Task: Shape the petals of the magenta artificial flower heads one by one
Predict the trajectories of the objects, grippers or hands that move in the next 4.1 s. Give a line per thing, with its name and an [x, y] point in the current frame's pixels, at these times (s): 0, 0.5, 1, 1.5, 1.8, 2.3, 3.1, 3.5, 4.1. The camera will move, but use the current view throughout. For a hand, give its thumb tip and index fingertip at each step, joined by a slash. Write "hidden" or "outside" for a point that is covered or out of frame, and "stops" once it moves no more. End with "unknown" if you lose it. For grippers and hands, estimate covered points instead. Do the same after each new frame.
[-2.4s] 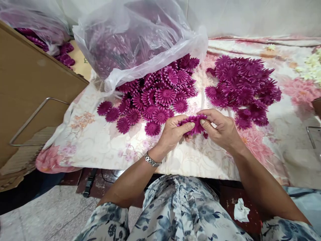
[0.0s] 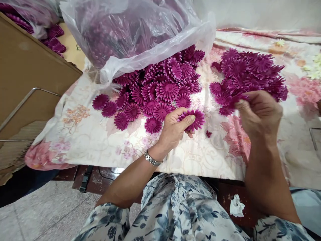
stack of magenta flower petals: [193, 120] [199, 124] [199, 123] [197, 119] [195, 120] [197, 119] [196, 122] [194, 121] [198, 123]
magenta petal layer: hidden hidden [205, 115] [204, 116] [206, 116] [213, 118] hidden hidden hidden
left hand: [199, 116]/[192, 119] [206, 122]/[200, 124] [204, 122]/[200, 124] [199, 117]/[196, 120] [202, 119]/[197, 122] [199, 113]/[195, 119] [205, 120]/[197, 122] [201, 119]/[198, 119] [203, 123]/[200, 126]
right hand: [233, 103]/[234, 99] [203, 125]/[206, 123] [208, 117]/[213, 129] [209, 117]/[205, 114] [204, 119]/[207, 117] [217, 110]/[222, 126] [208, 119]/[209, 108] [238, 98]/[251, 85] [202, 122]/[203, 120]

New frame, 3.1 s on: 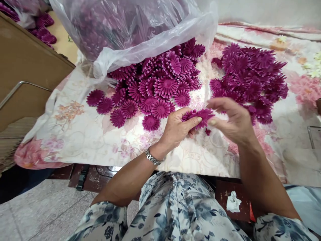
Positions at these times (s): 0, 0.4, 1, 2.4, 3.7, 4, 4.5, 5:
stack of magenta flower petals: [196, 119] [193, 118] [197, 121] [188, 119] [197, 123] [194, 124] [193, 123] [194, 115]
magenta petal layer: hidden hidden [205, 116] [217, 107] hidden hidden hidden hidden
magenta petal layer: hidden hidden hidden hidden hidden [216, 111] [212, 121] [224, 116]
left hand: [205, 118]/[197, 119] [201, 117]/[197, 117] [203, 121]/[199, 124] [200, 117]/[198, 118] [206, 119]/[204, 117] [202, 119]/[202, 120] [201, 112]/[202, 117] [196, 113]/[192, 120]
right hand: [208, 117]/[209, 105] [239, 95]/[252, 82] [202, 120]/[202, 118] [219, 105]/[215, 107] [203, 116]/[198, 113] [213, 109]/[212, 112] [209, 113]/[221, 126] [224, 109]/[221, 112]

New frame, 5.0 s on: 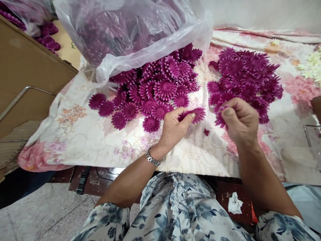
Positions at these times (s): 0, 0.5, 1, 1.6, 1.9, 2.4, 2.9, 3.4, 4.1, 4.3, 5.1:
stack of magenta flower petals: [193, 116] [192, 119] [196, 122] [197, 123] [189, 118] [191, 123] [195, 119] [195, 120] [199, 124] [200, 124] [190, 118]
magenta petal layer: hidden hidden hidden [206, 114] [211, 114] [208, 125] [218, 121] hidden hidden hidden hidden
left hand: [195, 113]/[191, 121] [196, 121]/[196, 110] [200, 119]/[201, 117] [199, 120]/[200, 116] [191, 113]/[190, 110] [205, 118]/[199, 121] [199, 120]/[199, 122] [199, 114]/[199, 111] [203, 121]/[199, 120] [203, 121]/[201, 120] [190, 117]/[189, 114]
right hand: [221, 109]/[219, 112] [257, 89]/[264, 81] [194, 124]/[195, 113] [207, 114]/[200, 107] [211, 110]/[211, 111] [203, 116]/[212, 125] [216, 110]/[214, 99] [266, 85]/[278, 75] [200, 125]/[204, 121] [200, 123]/[204, 121] [215, 108]/[217, 112]

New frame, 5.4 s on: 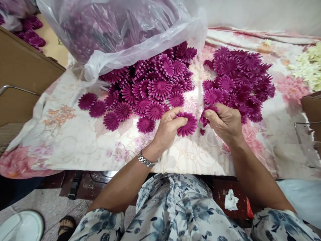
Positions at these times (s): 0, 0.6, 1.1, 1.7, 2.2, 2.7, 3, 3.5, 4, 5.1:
stack of magenta flower petals: [187, 124] [186, 119] [188, 124] [192, 123] [194, 122] [193, 120] [191, 118] [189, 114] [183, 111] [193, 121]
magenta petal layer: [207, 116] [221, 119] [234, 98] hidden hidden hidden hidden hidden hidden hidden
magenta petal layer: hidden hidden hidden hidden hidden hidden hidden [197, 114] [197, 117] [212, 101]
left hand: [188, 121]/[185, 120] [187, 117]/[190, 119] [191, 119]/[196, 119] [192, 122]/[192, 115] [193, 123]/[194, 114] [197, 121]/[194, 119] [192, 118]/[191, 118] [185, 115]/[182, 116] [185, 112]/[182, 104] [195, 122]/[192, 116]
right hand: [204, 110]/[212, 122] [223, 105]/[224, 118] [241, 92]/[236, 87] [261, 98]/[252, 96] [199, 121]/[200, 112] [200, 117]/[198, 119] [200, 115]/[196, 109] [201, 114]/[200, 113] [199, 116]/[197, 112] [216, 103]/[220, 122]

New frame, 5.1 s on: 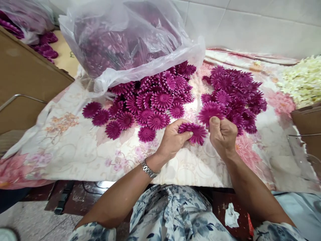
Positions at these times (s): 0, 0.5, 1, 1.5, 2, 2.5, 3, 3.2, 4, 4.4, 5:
stack of magenta flower petals: [193, 133] [191, 130] [185, 129] [187, 129] stops
magenta petal layer: hidden hidden [246, 104] [257, 105] hidden hidden hidden hidden hidden hidden hidden
left hand: [195, 133]/[192, 127] [195, 129]/[189, 126] [194, 126]/[188, 126] [194, 127]/[190, 126] [194, 128]/[191, 127] [197, 129]/[191, 130] [193, 125]/[191, 124] [190, 123]/[187, 126] [196, 127]/[192, 126] stops
right hand: [215, 116]/[219, 134] [197, 130]/[199, 121] [252, 100]/[251, 111] [269, 99]/[269, 115] [259, 104]/[265, 99] [196, 130]/[200, 131] [202, 126]/[195, 118] [202, 125]/[197, 112] [202, 129]/[194, 121] [202, 128]/[194, 119] [225, 113]/[230, 101]

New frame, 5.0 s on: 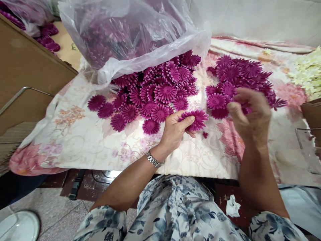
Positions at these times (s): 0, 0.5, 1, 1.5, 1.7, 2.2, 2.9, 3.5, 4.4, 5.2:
stack of magenta flower petals: [194, 120] [193, 122] [196, 123] [193, 123] [192, 122] [194, 120] [197, 124] [199, 127] [196, 122] [199, 119]
magenta petal layer: [199, 119] [234, 103] hidden hidden hidden hidden hidden hidden hidden hidden
left hand: [199, 117]/[194, 119] [198, 118]/[194, 119] [198, 119]/[197, 120] [197, 119]/[196, 120] [193, 117]/[193, 117] [193, 116]/[193, 118] [200, 122]/[198, 120] [205, 122]/[198, 123] [196, 119]/[192, 122] [200, 118]/[193, 119]
right hand: [231, 104]/[236, 92] [233, 103]/[228, 97] [197, 123]/[200, 120] [206, 119]/[200, 117] [206, 120]/[199, 110] [245, 98]/[257, 84] [252, 96]/[261, 85] [203, 122]/[203, 125] [204, 117]/[202, 116] [218, 114]/[216, 102]

